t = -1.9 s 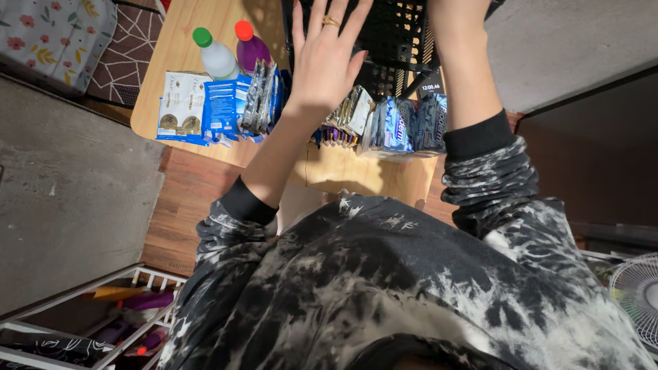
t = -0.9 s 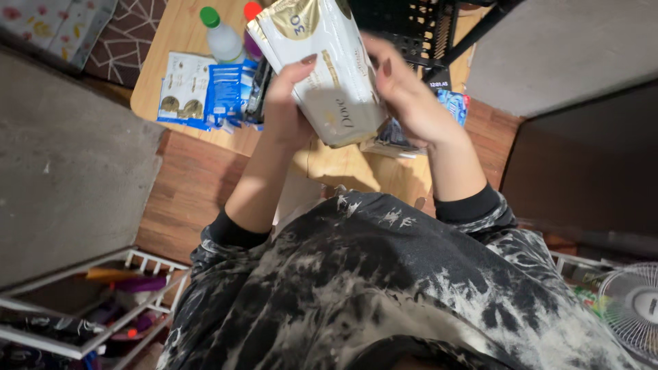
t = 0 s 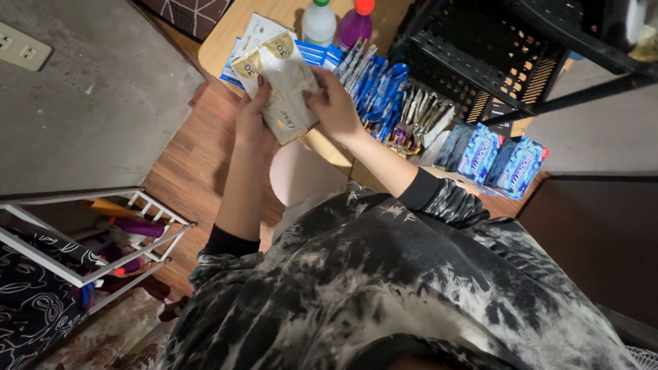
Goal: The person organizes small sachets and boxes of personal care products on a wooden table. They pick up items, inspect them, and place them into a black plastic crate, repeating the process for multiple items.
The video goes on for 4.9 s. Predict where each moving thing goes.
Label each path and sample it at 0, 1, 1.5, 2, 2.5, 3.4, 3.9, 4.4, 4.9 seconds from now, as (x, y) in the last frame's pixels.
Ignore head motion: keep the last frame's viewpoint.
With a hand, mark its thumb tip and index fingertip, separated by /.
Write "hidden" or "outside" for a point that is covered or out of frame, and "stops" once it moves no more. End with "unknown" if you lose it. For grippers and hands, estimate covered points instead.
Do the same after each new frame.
white and gold Dove sachet bundle: (280, 88) (268, 55) (266, 43) (274, 58) stops
folded white and gold Dove sachet bundle: hidden hidden hidden hidden hidden (362, 125) (270, 46) stops
left hand: (264, 84)/(270, 74) (271, 62)/(245, 35) (275, 43)/(251, 18) (428, 52)/(436, 20) (476, 94)/(475, 45) (355, 111)/(352, 90) (276, 53)/(262, 40) (282, 66)/(264, 40) (282, 47)/(270, 24)
right hand: (306, 101)/(307, 69) (346, 96)/(345, 74) (448, 55)/(450, 41) unknown

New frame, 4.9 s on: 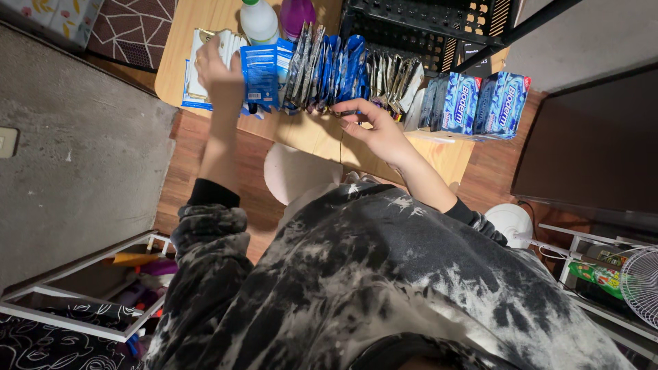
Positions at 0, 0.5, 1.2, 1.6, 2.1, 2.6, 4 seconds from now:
blue Bioderm soap box: (503, 104) (503, 104) (507, 98) (489, 84) (465, 74) (468, 83) outside
left hand: (236, 55)/(217, 36) (354, 71)/(357, 60) (450, 146)/(473, 74) (479, 103)/(470, 75) (454, 77)/(448, 62) (459, 83)/(460, 64) (338, 31)/outside
right hand: (344, 126)/(337, 110) (381, 112)/(381, 90) (482, 111)/(547, 70) (471, 104)/(536, 67) (474, 114)/(504, 62) (474, 103)/(488, 72) (510, 23)/(552, 10)

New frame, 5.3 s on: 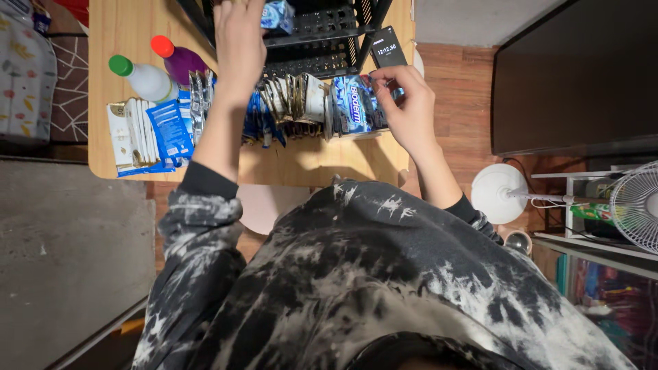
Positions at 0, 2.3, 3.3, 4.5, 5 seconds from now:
blue Bioderm soap box: (271, 15) hidden (238, 42) stops
blue Bioderm soap box: (353, 104) (353, 104) (350, 96) (318, 38) (259, 11)
right hand: (376, 86)/(375, 74) (369, 113)/(392, 62) (360, 134)/(358, 59) (338, 62)/(345, 26) (281, 15)/outside

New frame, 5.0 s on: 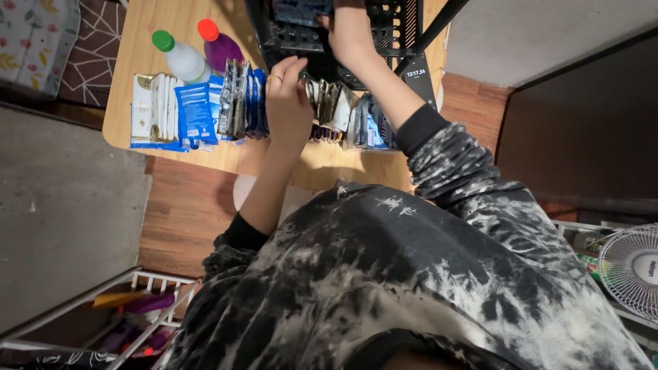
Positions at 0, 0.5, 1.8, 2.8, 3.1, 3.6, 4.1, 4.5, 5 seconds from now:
blue Bioderm soap box: (302, 10) hidden (293, 24) (296, 30) hidden hidden hidden hidden hidden
blue Bioderm soap box: (376, 125) (376, 125) (376, 125) (376, 125) (377, 130) (360, 85) (305, 21) (297, 23) (297, 22)
left hand: (297, 85)/(303, 60) (356, 126)/(350, 78) (332, 102)/(297, 50) (336, 97)/(307, 51) (370, 152)/(371, 100) (372, 117)/(341, 71) (313, 95)/(279, 50) (300, 87)/(280, 47) (299, 85)/(280, 47)
right hand: (322, 17)/outside (365, 54)/(370, 44) (311, 39)/(317, 3) (331, 39)/(353, 14) (384, 85)/(390, 76) (364, 105)/(375, 70) (329, 35)/(321, 3) (314, 35)/(325, 0) (326, 49)/(327, 19)

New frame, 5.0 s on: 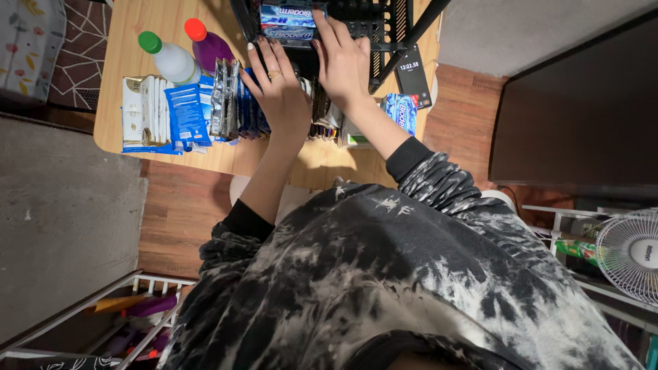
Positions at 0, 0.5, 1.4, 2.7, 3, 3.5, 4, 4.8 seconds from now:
blue Bioderm soap box: (401, 113) (401, 113) (401, 113) (394, 117) (376, 97) (311, 23) (291, 2) (288, 2)
white and green Dove soap box: (360, 134) (360, 134) (360, 134) (360, 134) (360, 134) (360, 134) (360, 134) (390, 119)
left hand: (291, 80)/(271, 42) (260, 25)/(213, 12) (256, 15)/(248, 11) (375, 109)/(365, 89) (364, 105)/(360, 80) (314, 33)/(295, 23) (278, 50)/(264, 35) (373, 138)/(378, 94)
right hand: (319, 43)/(319, 12) (315, 27)/(327, 4) (308, 23)/(323, 19) (386, 147)/(391, 82) (365, 134)/(383, 62) (321, 56)/(348, 3) (319, 14)/(332, 6) (392, 122)/(390, 92)

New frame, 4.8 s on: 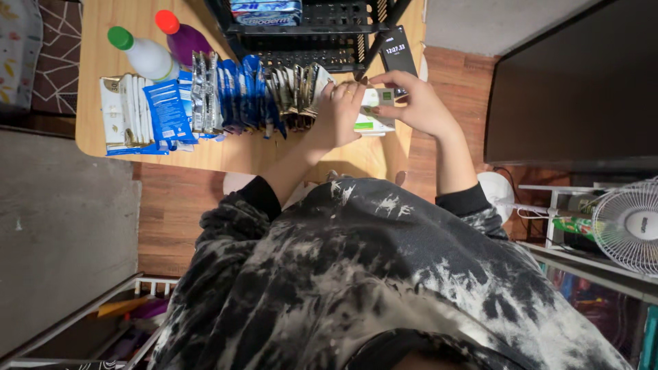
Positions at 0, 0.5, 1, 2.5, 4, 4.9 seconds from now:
white and green Dove soap box: (370, 109) (380, 95) (355, 18) outside outside hidden
white and green Dove soap box: hidden (352, 123) (352, 123) (350, 112) (351, 9) hidden
left hand: (361, 129)/(364, 84) (359, 128)/(367, 53) (302, 59)/(298, 14) (297, 68)/(294, 24) (318, 5)/(336, 14) (284, 59)/(286, 49)
right hand: (378, 112)/(375, 81) (396, 133)/(400, 72) (340, 61)/(382, 35) (350, 139)/(353, 87) (327, 49)/(358, 2) unknown

